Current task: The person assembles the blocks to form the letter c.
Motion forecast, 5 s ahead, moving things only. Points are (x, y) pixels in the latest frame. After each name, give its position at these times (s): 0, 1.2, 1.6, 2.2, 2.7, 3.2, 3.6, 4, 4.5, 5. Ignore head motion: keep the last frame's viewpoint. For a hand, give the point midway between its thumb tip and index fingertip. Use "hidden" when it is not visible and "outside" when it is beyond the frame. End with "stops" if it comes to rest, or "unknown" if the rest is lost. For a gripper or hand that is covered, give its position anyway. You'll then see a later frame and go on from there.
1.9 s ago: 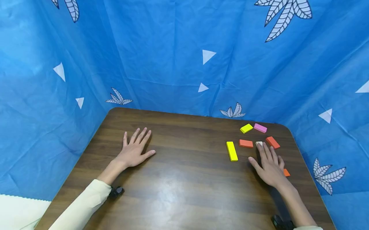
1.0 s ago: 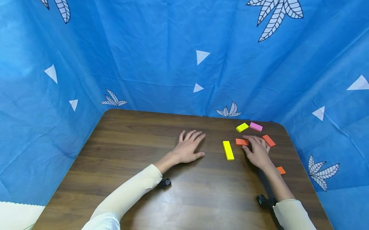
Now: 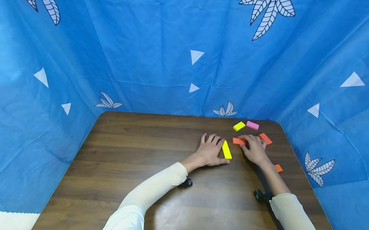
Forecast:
long yellow block: (227, 149) (215, 148) (201, 148) (177, 147) (170, 147) stops
orange block: (239, 141) (232, 140) (226, 139) (216, 138) (208, 138) (203, 137) (198, 136) (192, 136) (185, 134) (179, 134)
left hand: (228, 151) (215, 148) (201, 149) (177, 148) (168, 148) stops
right hand: (241, 143) (234, 141) (227, 139) (217, 139) (209, 139) (203, 137) (198, 137) (192, 136) (184, 135) (178, 134)

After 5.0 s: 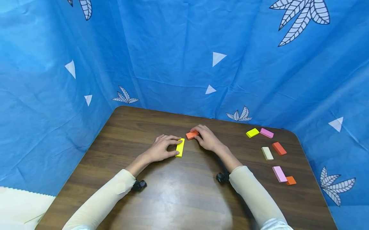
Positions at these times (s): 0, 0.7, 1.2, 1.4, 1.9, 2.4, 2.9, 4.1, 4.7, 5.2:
short yellow block: (253, 133) (253, 133) (253, 133) (253, 133) (253, 133) (253, 133) (253, 133) (252, 131) (249, 131) (242, 130)
right hand: (191, 135) (188, 134) (186, 135) (186, 134) (200, 132) (229, 133) (253, 132) (254, 132) (252, 131) (244, 130)

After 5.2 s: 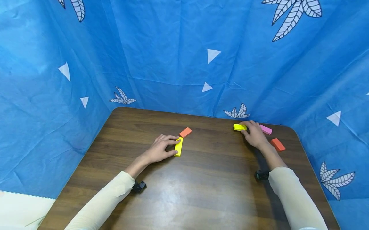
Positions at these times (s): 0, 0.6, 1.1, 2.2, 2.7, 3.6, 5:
short yellow block: (240, 127) (232, 129) (222, 128) (204, 128) (200, 128) (197, 128) (196, 129)
right hand: (242, 127) (233, 129) (223, 128) (205, 128) (201, 128) (197, 128) (206, 128)

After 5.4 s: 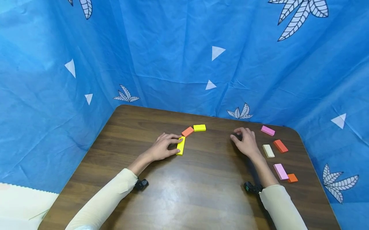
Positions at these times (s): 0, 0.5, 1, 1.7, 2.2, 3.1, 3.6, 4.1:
cream block: (268, 151) (268, 151) (269, 150) (268, 150) (263, 145) (246, 137) (238, 133) (231, 131)
right hand: (234, 134) (263, 144) (271, 152) (271, 153) (266, 148) (249, 139) (240, 133) (233, 131)

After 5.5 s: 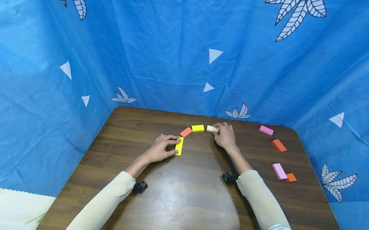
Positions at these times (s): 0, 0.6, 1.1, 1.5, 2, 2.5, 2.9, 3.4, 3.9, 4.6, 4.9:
orange block: (279, 146) (279, 146) (279, 146) (279, 146) (279, 146) (279, 146) (279, 146) (280, 144) (280, 144) (267, 143) (256, 144)
right hand: (214, 129) (212, 129) (212, 128) (211, 129) (218, 130) (247, 131) (273, 138) (285, 146) (284, 146) (269, 146) (259, 147)

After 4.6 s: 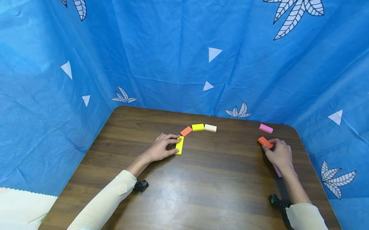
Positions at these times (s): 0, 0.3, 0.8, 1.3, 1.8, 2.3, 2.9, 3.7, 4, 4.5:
orange block: (265, 142) (254, 143) (242, 145) (228, 148) (213, 153) (198, 157) (187, 160) (182, 163) stops
right hand: (269, 146) (258, 146) (246, 148) (231, 152) (215, 157) (200, 162) (188, 164) (183, 167) (181, 166) (181, 165)

